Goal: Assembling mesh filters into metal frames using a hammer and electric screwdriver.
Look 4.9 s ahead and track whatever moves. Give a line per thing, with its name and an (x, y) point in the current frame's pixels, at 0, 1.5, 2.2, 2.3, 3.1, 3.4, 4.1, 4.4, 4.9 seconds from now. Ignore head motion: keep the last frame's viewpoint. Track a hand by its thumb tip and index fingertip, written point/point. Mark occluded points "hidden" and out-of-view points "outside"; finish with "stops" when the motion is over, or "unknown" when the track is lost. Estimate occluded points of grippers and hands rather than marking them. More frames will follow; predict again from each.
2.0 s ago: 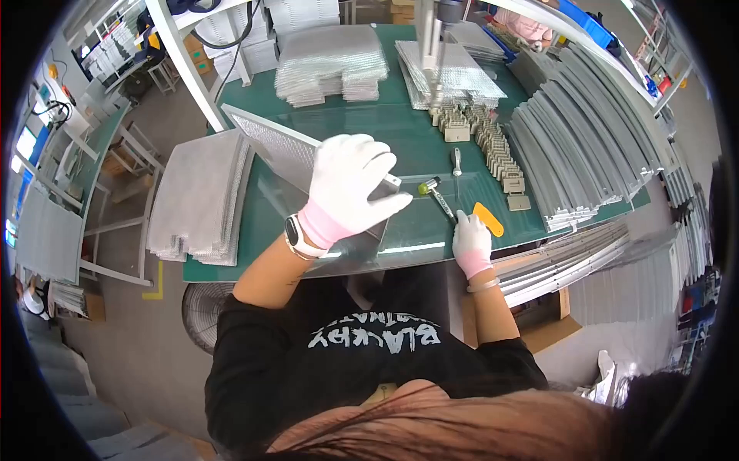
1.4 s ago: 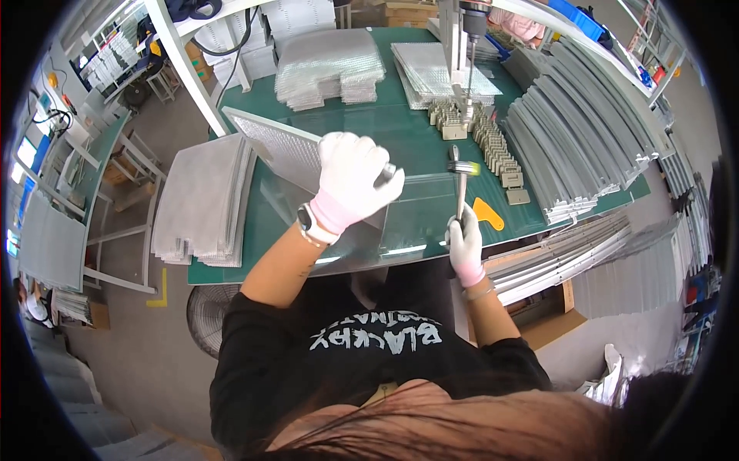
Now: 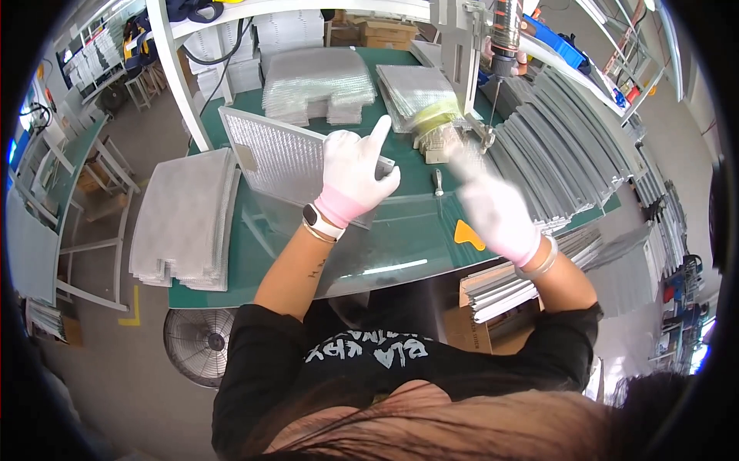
framed mesh filter: (294, 164) (395, 225) (607, 126) (602, 121) (588, 119) (588, 119) hidden hidden hidden
small hammer with black handle: (462, 161) hidden (430, 215) stops
fine notched mesh sheet: (182, 217) (182, 217) (182, 217) (182, 217) (213, 192) (226, 196) (288, 212) (349, 199) (352, 208)
fine notched mesh sheet: hidden hidden hidden hidden hidden hidden (237, 244) (217, 231) (195, 205)
left hand: (391, 168)/(388, 118) (223, 194)/(281, 161) (210, 249)/(177, 238) (207, 253)/(174, 241) (245, 264)/(233, 245) (235, 274)/(233, 262) (326, 297)/(328, 286) (286, 318)/(287, 304) (154, 261)/(152, 248)
right hand: (471, 186)/(470, 135) (489, 242)/(483, 244) (659, 159)/(653, 153) (654, 155)/(647, 152) (402, 230)/(402, 220) (390, 217)/(393, 218) (381, 247)/(367, 230) (414, 223)/(410, 205) (408, 222)/(407, 201)

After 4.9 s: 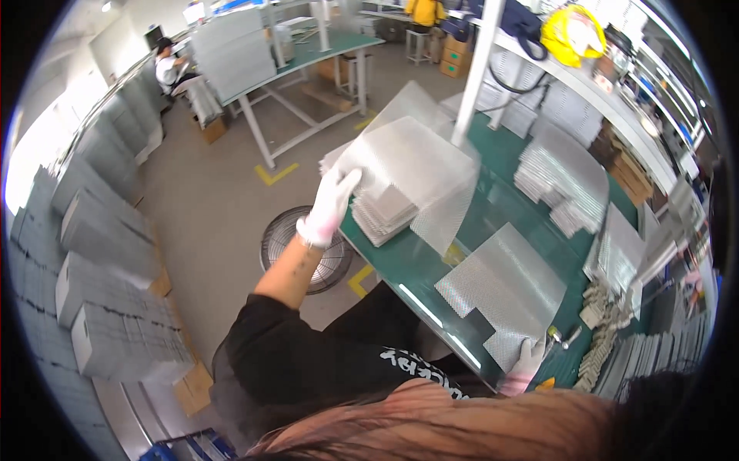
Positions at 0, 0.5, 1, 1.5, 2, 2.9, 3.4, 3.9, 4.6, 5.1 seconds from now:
fine notched mesh sheet: (505, 290) (493, 284) (495, 279) (495, 279) (495, 279) (491, 281) hidden hidden hidden hidden
fine notched mesh sheet: (418, 173) (399, 171) stops
coarse shiny mesh sheet: (566, 173) (566, 173) (566, 173) (569, 166) (530, 234) (496, 279) (497, 277) (491, 286) (491, 286) hidden
coarse shiny mesh sheet: (620, 251) (620, 251) (620, 251) (620, 251) (620, 251) (620, 251) (620, 251) (617, 243) (597, 233) (526, 284)
left hand: (352, 172)/(358, 163) (346, 168)/(326, 133) (460, 304)/(471, 277) (459, 303)/(469, 277) (430, 246)/(457, 233) (446, 284)/(446, 253) (442, 279)/(442, 245) (439, 289)/(453, 257) (487, 308)/(500, 283) (453, 285)/(457, 245)
right hand: (527, 339)/(541, 324) (506, 334)/(524, 321) (595, 217)/(608, 221) (615, 162)/(625, 164) (551, 305)/(582, 293) (502, 332)/(517, 324) (505, 331)/(518, 324) (606, 282)/(614, 287) (537, 314)/(586, 308) (509, 343)/(545, 329)

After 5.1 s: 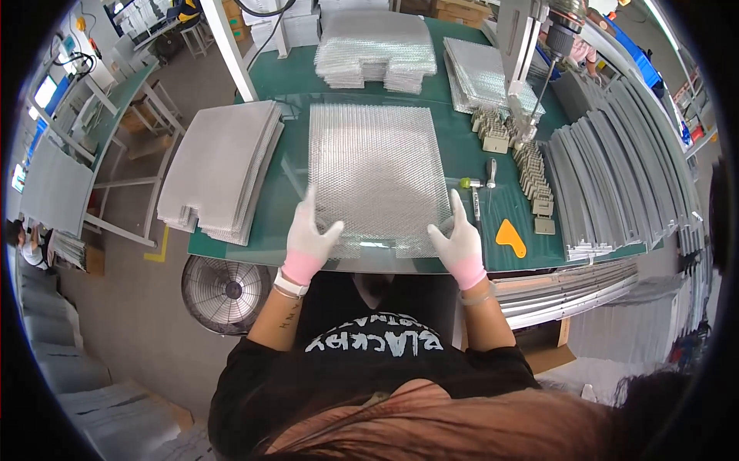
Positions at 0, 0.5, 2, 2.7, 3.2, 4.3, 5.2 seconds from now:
coarse shiny mesh sheet: (378, 179) (377, 187) (378, 208) (379, 213) (380, 213) (380, 210) (390, 232)
beige plastic latch: hidden hidden (400, 300) (371, 303) (381, 289) (379, 280) (421, 300)
left hand: (334, 221)/(309, 185) (345, 230)/(327, 196) (351, 276)/(364, 281) (359, 283)/(370, 288) (355, 281)/(367, 286) (366, 297)/(378, 297) (415, 288)/(425, 260)
right hand: (433, 228)/(457, 191) (422, 235)/(438, 211) (413, 311)/(414, 297) (378, 309)/(379, 302) (386, 295)/(382, 287) (401, 282)/(391, 283) (432, 287)/(423, 287)

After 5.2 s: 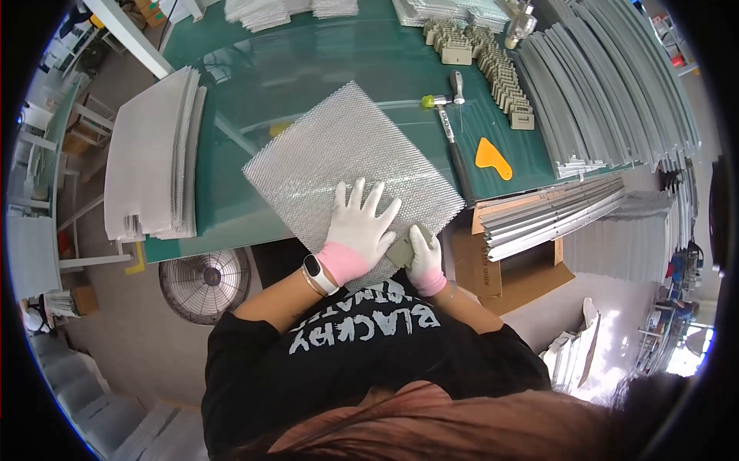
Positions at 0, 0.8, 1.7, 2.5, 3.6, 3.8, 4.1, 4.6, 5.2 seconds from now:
coarse shiny mesh sheet: (350, 175) (322, 111) (322, 111) (322, 111) (308, 95) (308, 98) (311, 108) (312, 108) (262, 79)
beige plastic latch: (402, 251) (321, 171) (321, 171) (321, 171) (309, 151) (312, 156) (325, 165) (334, 178) (305, 236)
bendable metal frame strip: hidden (552, 213) (359, 256) (417, 285) (412, 269) (420, 270) (432, 263) (433, 278) (431, 297)
left hand: (393, 234)/(398, 200) (376, 286)/(386, 272) (187, 231)/(217, 214) (266, 245)/(251, 225) (372, 133)/(380, 133) (375, 137)/(387, 137) (364, 182)/(384, 174) (257, 187)/(256, 161) (190, 241)/(194, 218)
right hand: (412, 227)/(402, 229) (480, 217)/(480, 211) (497, 215)/(470, 214) (424, 112)/(416, 120) (403, 200)/(397, 174) (403, 180)/(398, 155) (384, 137)/(385, 134) (404, 150)/(402, 145) (421, 175)/(416, 157)

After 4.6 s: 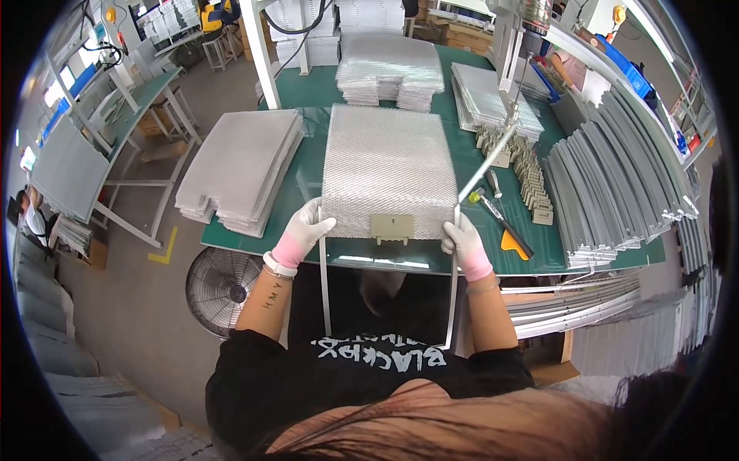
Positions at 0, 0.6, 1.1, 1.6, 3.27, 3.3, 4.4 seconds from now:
coarse shiny mesh sheet: (388, 173) (373, 137) (406, 33) (383, 139) (379, 173) (379, 174) (372, 264)
beige plastic latch: (391, 227) (371, 245) (384, 149) (377, 212) (371, 223) (371, 225) (370, 208)
bendable metal frame strip: (448, 328) (448, 322) (433, 238) (428, 238) (427, 231) (427, 232) (429, 215)
left hand: (331, 216)/(334, 199) (276, 224)/(285, 210) (301, 138)/(296, 118) (307, 194)/(310, 166) (292, 143)/(292, 134) (291, 146)/(292, 136) (320, 282)/(358, 257)
right hand: (446, 223)/(445, 220) (457, 229)/(456, 216) (465, 155)/(475, 169) (451, 193)/(454, 174) (450, 189)/(450, 174) (450, 190)/(449, 175) (486, 332)/(480, 313)

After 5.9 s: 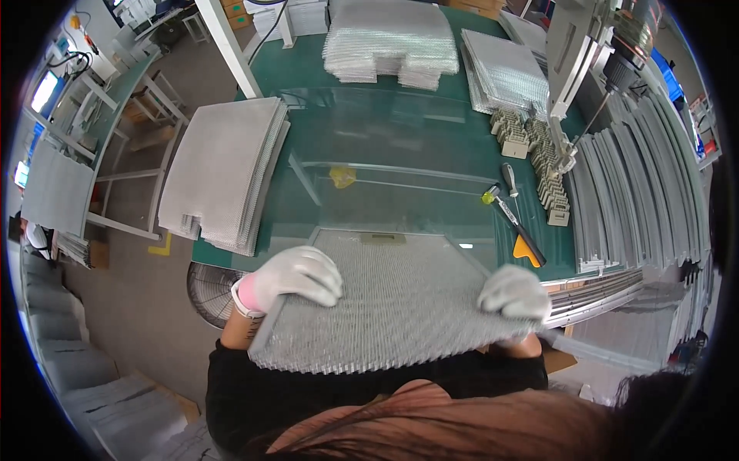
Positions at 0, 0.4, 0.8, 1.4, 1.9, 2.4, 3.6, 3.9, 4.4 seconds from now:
coarse shiny mesh sheet: (387, 302) (382, 316) (404, 226) (395, 185) (393, 190) (389, 187) (365, 208) (367, 203) (369, 202)
beige plastic latch: (382, 239) (381, 243) (380, 241) (377, 236) (379, 242) (374, 250) (365, 266) stops
bendable metal frame strip: (446, 239) (450, 242) (577, 233) (446, 240) (447, 244) (447, 255) (437, 274) stops
left hand: (304, 315)/(320, 304) (330, 257)/(343, 240) (331, 231)/(324, 222) (299, 179)/(294, 156) (290, 173)/(284, 143) (302, 157)/(299, 131) (298, 145)/(243, 114) (297, 131)/(263, 104) (287, 137)/(267, 113)
right hand: (512, 337)/(506, 311) (495, 372)/(488, 334) (533, 219)/(518, 224) (528, 152)/(523, 168) (517, 171)/(590, 150) (532, 172)/(520, 120) (429, 171)/(362, 139) (430, 161)/(363, 128) (419, 160)/(371, 125)

